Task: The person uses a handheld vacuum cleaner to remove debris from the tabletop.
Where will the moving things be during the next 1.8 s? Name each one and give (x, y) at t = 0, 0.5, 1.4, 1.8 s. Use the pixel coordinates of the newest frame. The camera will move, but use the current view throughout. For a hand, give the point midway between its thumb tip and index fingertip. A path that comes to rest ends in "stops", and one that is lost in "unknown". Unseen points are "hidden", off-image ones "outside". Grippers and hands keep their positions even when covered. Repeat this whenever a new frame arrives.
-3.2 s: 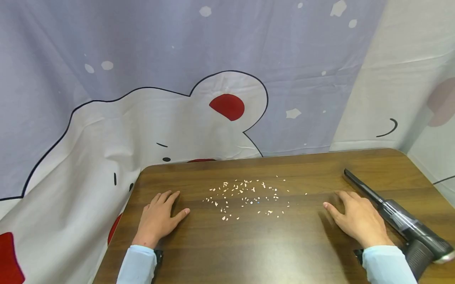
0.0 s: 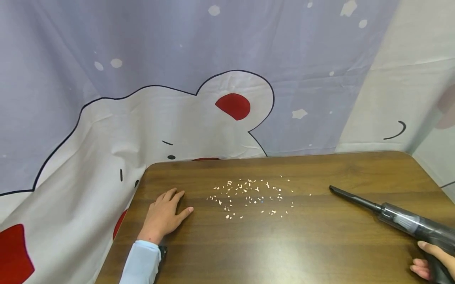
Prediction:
black handheld vacuum cleaner: (406, 217) (405, 215) (358, 213) (328, 219)
left hand: (186, 198) (187, 198) (204, 196) (224, 203)

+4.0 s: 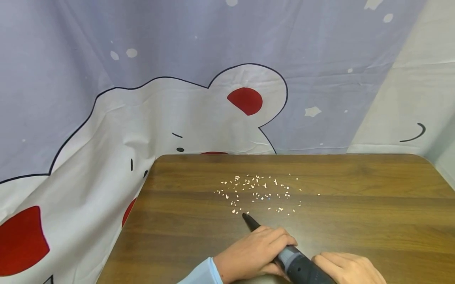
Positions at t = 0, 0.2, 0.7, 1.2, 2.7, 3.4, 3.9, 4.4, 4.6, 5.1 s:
black handheld vacuum cleaner: (287, 256) (288, 255) (283, 249) (279, 246) (258, 224) (249, 218) (251, 214) (253, 213) (255, 215) (259, 221)
left hand: (290, 258) (289, 257) (282, 251) (278, 247) (258, 227) (250, 220) (251, 216) (253, 215) (255, 217) (259, 223)
right hand: (308, 280) (307, 280) (302, 274) (297, 268) (280, 237) (272, 229) (272, 225) (274, 224) (277, 228) (283, 236)

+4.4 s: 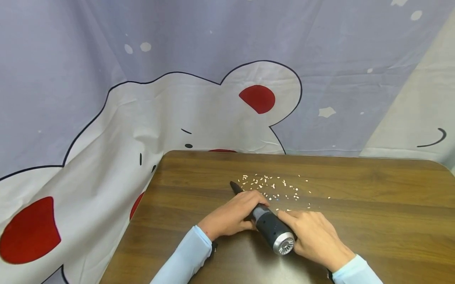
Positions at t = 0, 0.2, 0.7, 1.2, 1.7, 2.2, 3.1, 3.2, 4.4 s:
black handheld vacuum cleaner: (262, 214) (263, 216) (267, 222) (272, 230) (278, 237) (281, 232) (275, 217) (273, 216) (269, 207)
left hand: (261, 215) (263, 218) (267, 224) (271, 233) (277, 240) (280, 235) (274, 219) (272, 218) (268, 210)
right hand: (282, 226) (286, 230) (292, 239) (301, 248) (302, 262) (309, 255) (302, 234) (299, 232) (294, 223)

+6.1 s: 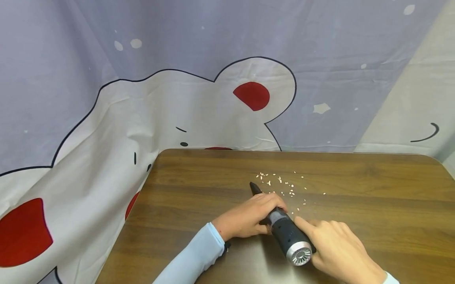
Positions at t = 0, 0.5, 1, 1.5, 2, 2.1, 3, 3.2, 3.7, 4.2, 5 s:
black handheld vacuum cleaner: (279, 218) (282, 224) (287, 231) (291, 235) (296, 240) (297, 241) (298, 230) (297, 227) (293, 219) (286, 212) (285, 207)
left hand: (277, 220) (281, 226) (286, 233) (289, 238) (294, 243) (296, 244) (296, 232) (295, 229) (291, 221) (285, 214) (283, 209)
right hand: (305, 236) (312, 244) (312, 256) (314, 263) (315, 271) (316, 273) (323, 257) (323, 253) (322, 240) (310, 229) (308, 224)

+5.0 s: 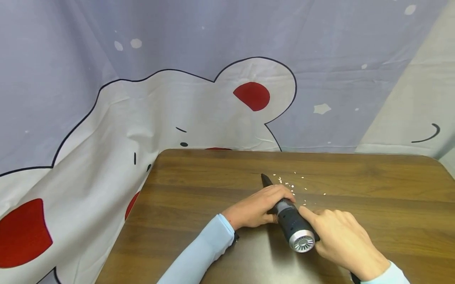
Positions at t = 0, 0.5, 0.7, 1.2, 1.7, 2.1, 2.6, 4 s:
black handheld vacuum cleaner: (285, 207) (290, 208) (293, 210) (298, 215) (301, 224) (304, 231) (305, 240) (330, 262)
left hand: (283, 209) (287, 209) (290, 211) (296, 217) (299, 226) (301, 232) (300, 241) (328, 262)
right hand: (308, 225) (313, 227) (316, 228) (324, 237) (329, 248) (329, 258) (323, 273) outside

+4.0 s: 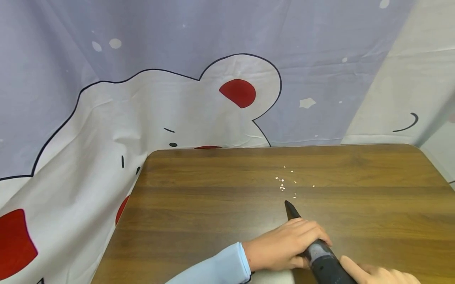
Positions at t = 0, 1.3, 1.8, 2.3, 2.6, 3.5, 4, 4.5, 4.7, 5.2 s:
black handheld vacuum cleaner: (319, 252) (317, 233) (311, 222) (306, 212) (306, 208) (311, 203) (316, 213) (324, 226) (328, 232) (336, 238)
left hand: (317, 252) (315, 234) (309, 225) (304, 215) (303, 211) (307, 205) (312, 215) (320, 228) (323, 234) (331, 239)
right hand: (332, 282) (333, 265) (334, 250) (334, 235) (332, 229) (334, 224) (342, 238) (347, 255) (347, 265) (351, 275)

